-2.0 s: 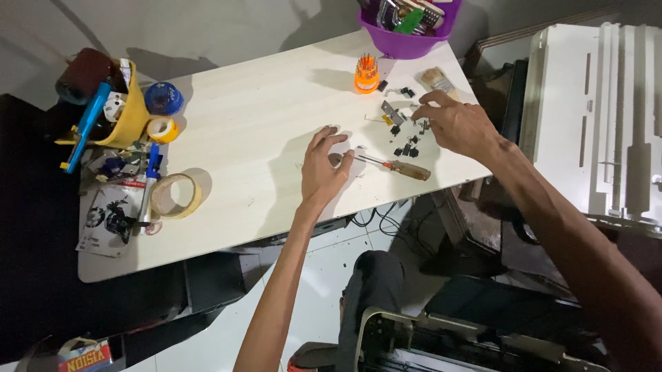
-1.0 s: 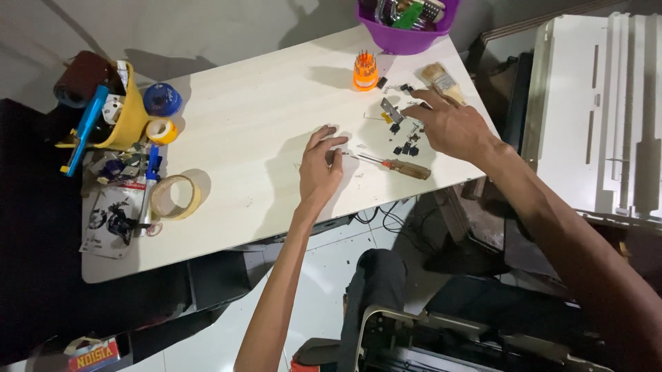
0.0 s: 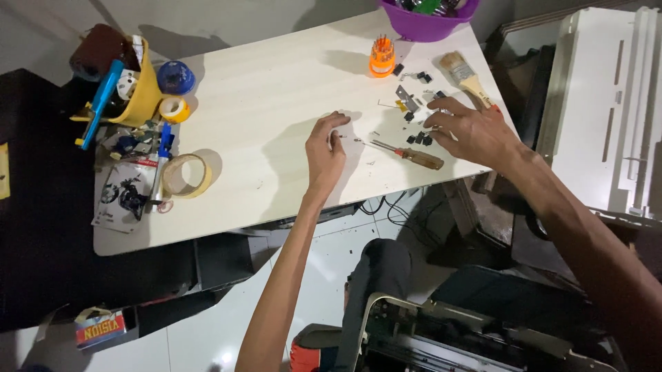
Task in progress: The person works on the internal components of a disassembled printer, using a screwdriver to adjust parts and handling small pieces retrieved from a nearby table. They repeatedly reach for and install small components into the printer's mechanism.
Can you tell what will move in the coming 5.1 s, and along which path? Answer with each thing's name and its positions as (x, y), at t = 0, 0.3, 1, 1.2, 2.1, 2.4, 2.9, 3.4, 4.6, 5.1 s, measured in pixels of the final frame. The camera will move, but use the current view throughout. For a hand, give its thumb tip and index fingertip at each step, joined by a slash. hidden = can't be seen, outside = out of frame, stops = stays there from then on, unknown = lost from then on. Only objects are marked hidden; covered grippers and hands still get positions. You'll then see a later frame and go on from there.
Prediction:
screwdriver with amber handle and red collar: (408, 154) (408, 154) (408, 154) (408, 154) (408, 154) (408, 154) (408, 154) (402, 150) (455, 353) (452, 353)
tiny metal screw: hidden hidden hidden hidden (353, 122) (350, 123) (352, 124) (349, 125) outside outside
left hand: (333, 134)/(349, 117) (314, 136)/(321, 108) (316, 131)/(324, 115) (321, 129)/(329, 115) (353, 127)/(351, 120) (351, 126)/(350, 121) (353, 127)/(351, 121) (349, 126)/(348, 122) outside outside
right hand: (435, 135)/(431, 129) (422, 145)/(416, 134) (361, 142)/(359, 135) (362, 138)/(360, 134) (360, 123)/(359, 122) (357, 127)/(353, 121) (355, 128)/(354, 120) (386, 137)/(373, 116) outside outside

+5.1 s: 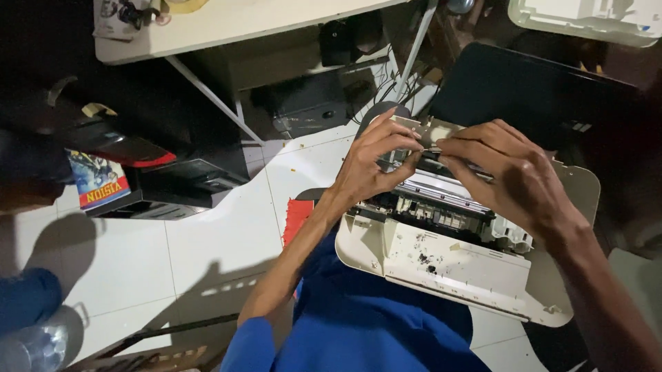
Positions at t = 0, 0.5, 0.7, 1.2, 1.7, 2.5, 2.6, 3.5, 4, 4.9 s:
screwdriver with amber handle and red collar: (435, 151) (425, 155) (416, 155) (406, 152) (407, 182) (403, 182) (402, 181) stops
tiny metal screw: (423, 150) (413, 154) (402, 152) (386, 158) hidden hidden hidden hidden hidden hidden
left hand: (418, 157)/(421, 148) (409, 160)/(413, 150) (395, 160)/(401, 148) (382, 164)/(376, 164) (365, 160)/(365, 164) (345, 175)/(348, 188) (355, 183)/(357, 194) (399, 234)/(391, 241) (391, 219)/(389, 220) (380, 209)/(382, 207)
right hand: (448, 165)/(442, 149) (438, 167)/(429, 152) (424, 165)/(416, 150) (400, 163)/(400, 156) (416, 184)/(413, 179) (414, 186)/(414, 182) (413, 185)/(415, 183) (405, 182)/(416, 184) (412, 182)/(419, 178) (417, 182)/(418, 177)

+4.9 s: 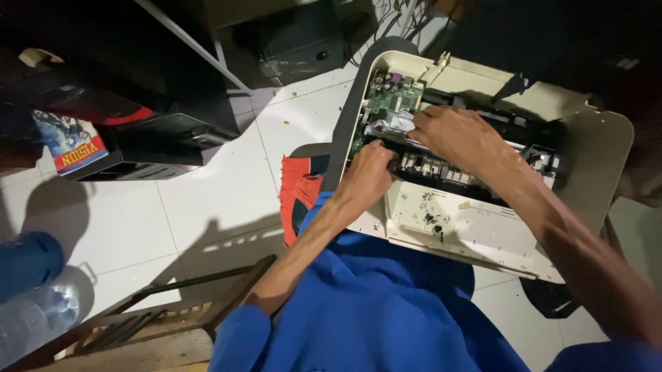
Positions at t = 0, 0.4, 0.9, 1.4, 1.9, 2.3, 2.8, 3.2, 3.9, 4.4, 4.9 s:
left hand: (386, 167)/(388, 165) (388, 165)/(392, 155) (390, 162)/(392, 143) (392, 164)/(393, 150) (391, 166)/(391, 155) (392, 167)/(391, 154) (394, 169)/(391, 159) (397, 173)/(396, 164) (394, 175)/(395, 162) (395, 175)/(395, 160) (386, 156)/(389, 143)
right hand: (429, 136)/(429, 131) (435, 136)/(435, 133) (416, 139)/(425, 134) (423, 143)/(428, 145) (428, 141)/(428, 143) (429, 140)/(432, 141) (421, 139)/(431, 136) (426, 141)/(421, 137) (419, 135)/(421, 137) stops

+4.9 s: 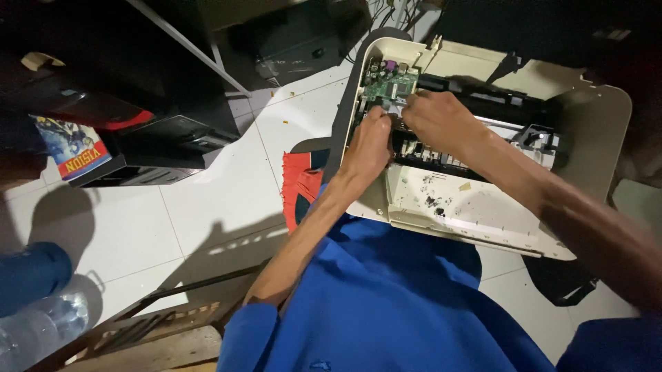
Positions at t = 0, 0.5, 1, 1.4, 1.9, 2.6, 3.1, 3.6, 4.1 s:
left hand: (382, 143)/(386, 130) (386, 126)/(384, 118) (380, 142)/(384, 130) (380, 138)/(384, 132) (379, 144)/(382, 136) (382, 141)/(382, 129) (386, 144)/(385, 138) (385, 135)/(385, 133) (388, 134)/(391, 116)
right hand: (415, 119)/(415, 118) (417, 118)/(416, 118) (424, 122)/(412, 117) (419, 125)/(411, 116) (427, 121)/(423, 119) (426, 120)/(421, 121) (423, 119)/(409, 112) (424, 128)/(407, 111) (415, 126)/(411, 113)

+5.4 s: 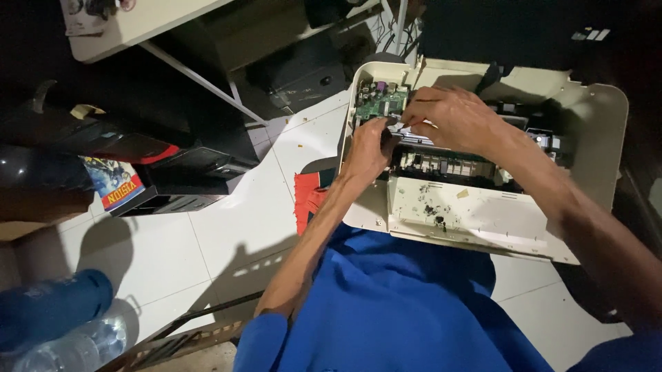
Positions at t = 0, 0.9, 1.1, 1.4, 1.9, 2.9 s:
screwdriver with amber handle and red collar: (424, 123) (443, 117) (446, 118) (447, 123) (446, 124) (453, 130)
tiny metal screw: hidden (405, 118) (407, 120) (409, 128) (412, 132) (415, 140)
left hand: (394, 139)/(396, 129) (402, 123)/(410, 111) (407, 127)/(411, 115) (407, 132)/(408, 122) (407, 134)/(409, 124) (406, 143)/(412, 136)
right hand: (408, 129)/(411, 124) (429, 123)/(428, 107) (433, 123)/(432, 110) (437, 130)/(435, 118) (437, 131)/(432, 120) (439, 135)/(434, 126)

